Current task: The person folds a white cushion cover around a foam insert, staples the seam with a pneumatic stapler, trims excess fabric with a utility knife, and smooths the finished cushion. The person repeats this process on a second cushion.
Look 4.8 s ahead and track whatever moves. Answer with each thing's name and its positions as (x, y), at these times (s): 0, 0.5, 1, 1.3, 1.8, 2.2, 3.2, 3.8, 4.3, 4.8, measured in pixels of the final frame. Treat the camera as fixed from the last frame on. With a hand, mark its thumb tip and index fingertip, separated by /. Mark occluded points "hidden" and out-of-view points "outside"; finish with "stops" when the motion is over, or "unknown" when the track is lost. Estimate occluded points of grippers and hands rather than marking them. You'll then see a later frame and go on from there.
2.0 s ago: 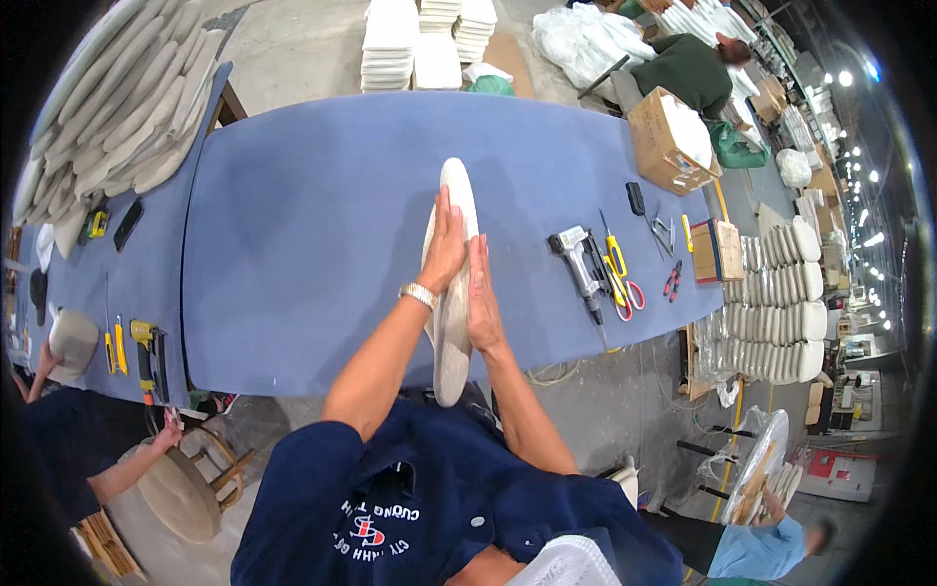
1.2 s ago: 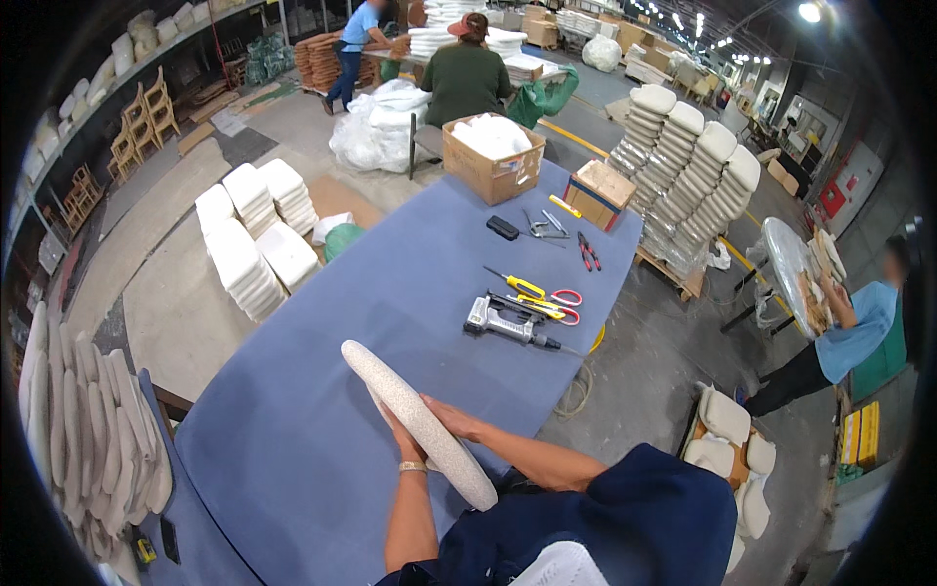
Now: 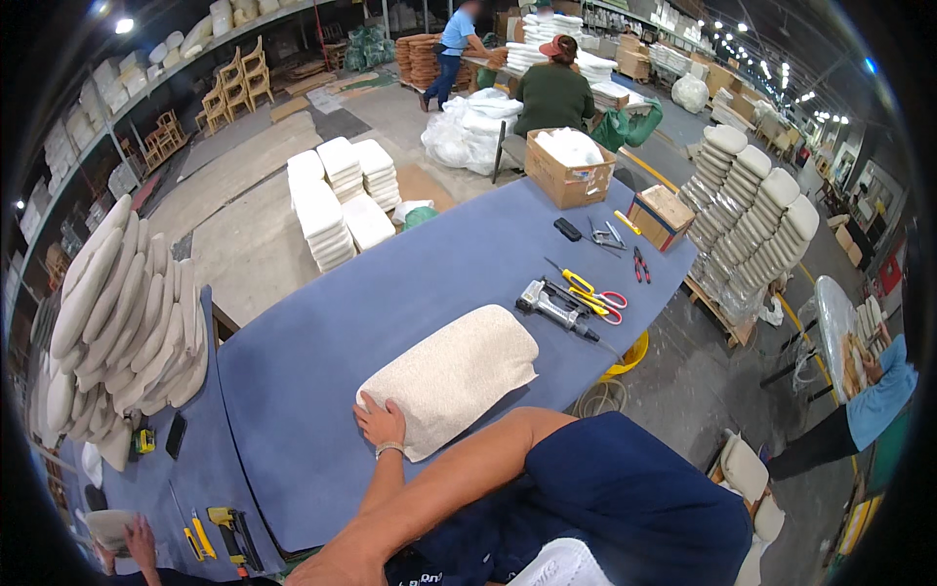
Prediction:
cream fabric-covered cushion: (451, 378) (452, 379) (450, 379) (451, 379) (449, 379) (446, 380) (454, 397) (456, 404) (458, 402) (458, 396)
left hand: (390, 403)/(362, 394) (390, 404)/(362, 393) (390, 404)/(360, 392) (393, 403)/(361, 389) (391, 407)/(358, 392) (381, 411)/(356, 413) (401, 442)/(397, 456) (400, 448)/(397, 461) (403, 447)/(400, 459) (395, 441)/(395, 444)
right hand: outside outside outside outside outside (437, 571)/(414, 548) (525, 421)/(527, 428) (511, 430)/(515, 438) (517, 433)/(520, 441) (567, 429)/(561, 439)

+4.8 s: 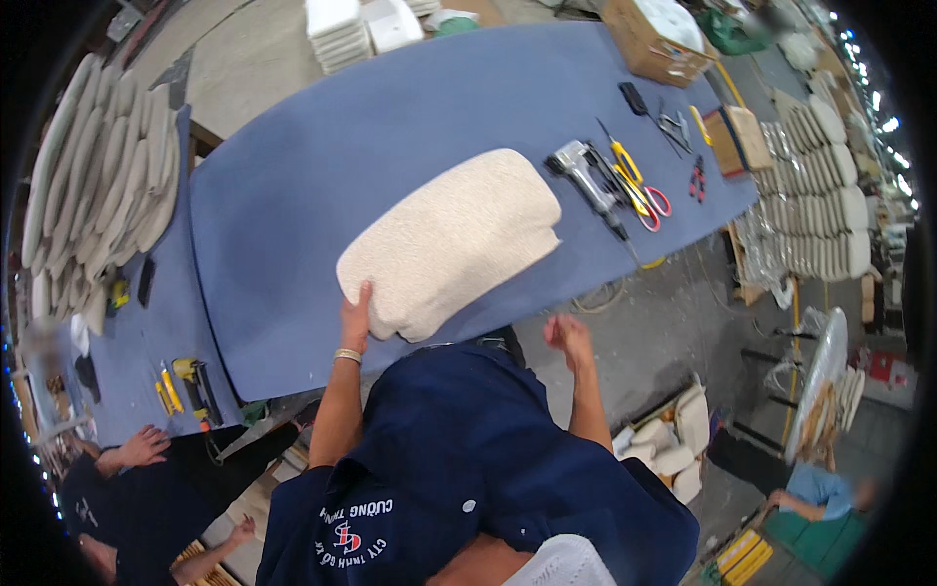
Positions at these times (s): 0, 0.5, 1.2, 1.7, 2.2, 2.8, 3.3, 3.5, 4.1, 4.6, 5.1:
cream fabric-covered cushion: (451, 242) (454, 246) (471, 272) (465, 228) (471, 232) (467, 250) (489, 230) (495, 224) (490, 244) (470, 246) (445, 210)
left hand: (367, 282)/(368, 281) (395, 293)/(385, 283) (386, 270)/(389, 274) (411, 318)/(382, 280) (448, 259)/(423, 204) (500, 193)/(482, 143) (441, 313)/(413, 262) (447, 309)/(421, 257) (489, 334)/(464, 265) (492, 332)/(474, 263) (486, 295)/(445, 235)
right hand: (555, 317)/(546, 325) (516, 254)/(509, 265) (552, 269)/(545, 265) (521, 206)/(516, 206) (518, 200)/(507, 220) (520, 206)/(509, 224) (526, 205)/(515, 221) (525, 201)/(513, 217) (533, 201)/(551, 195) (503, 216)/(526, 192) (455, 224)/(481, 158)

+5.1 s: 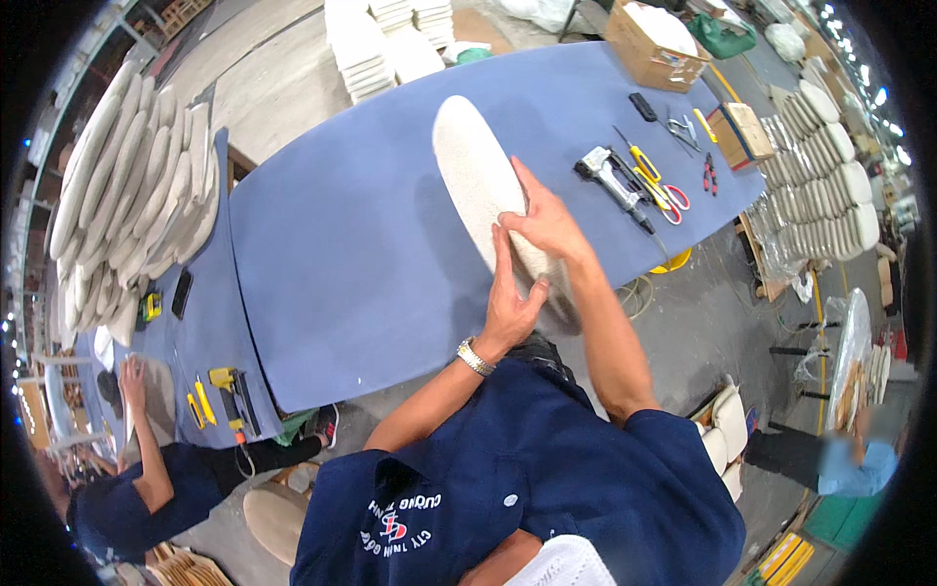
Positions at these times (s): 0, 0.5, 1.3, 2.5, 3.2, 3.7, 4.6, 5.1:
cream fabric-covered cushion: (495, 205) (484, 222) (490, 208) (495, 218) (504, 214) (502, 219) (527, 247) (529, 245)
left hand: (539, 279)/(497, 227) (421, 173)/(407, 171) (444, 177)/(426, 178) (487, 213)/(455, 207) (522, 231)/(484, 224) (490, 234)/(439, 221) (577, 197)/(545, 176) (525, 300)/(487, 273)
right hand: (505, 218)/(520, 159) (468, 198)/(466, 172) (457, 155)/(448, 154) (522, 206)/(501, 193) (531, 223)/(510, 194) (523, 230)/(490, 195) (553, 134)/(536, 154) (554, 139)/(540, 155)

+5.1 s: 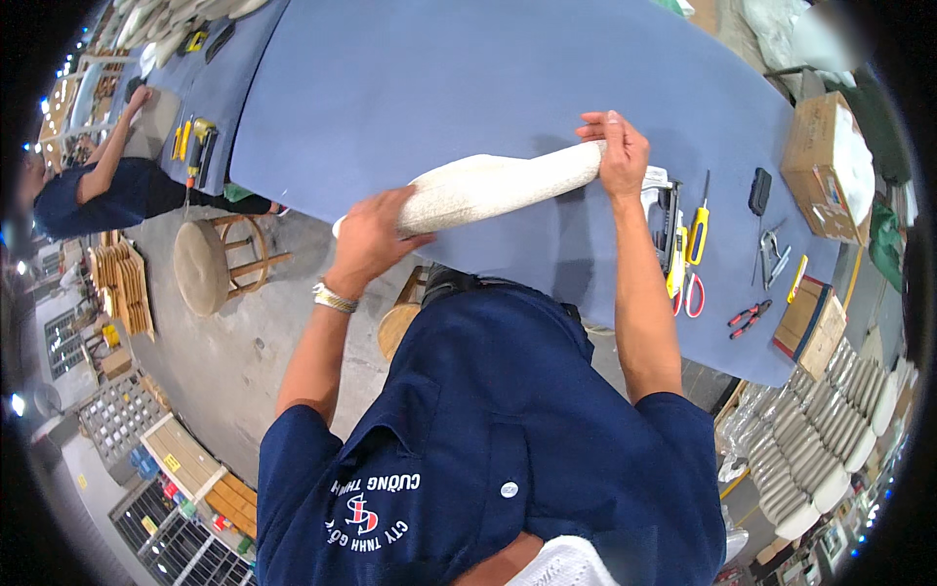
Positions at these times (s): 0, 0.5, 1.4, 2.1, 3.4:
cream fabric-covered cushion: (476, 190) (482, 210) (435, 136) (579, 137) (522, 149)
left hand: (430, 236)/(414, 185) (395, 263)/(367, 223) (425, 151)/(342, 83) (540, 214)/(493, 114) (454, 243)/(426, 203)
right hand: (610, 115)/(585, 118) (625, 148)/(607, 144) (536, 193)/(554, 160) (673, 73)/(646, 83) (551, 159)/(546, 166)

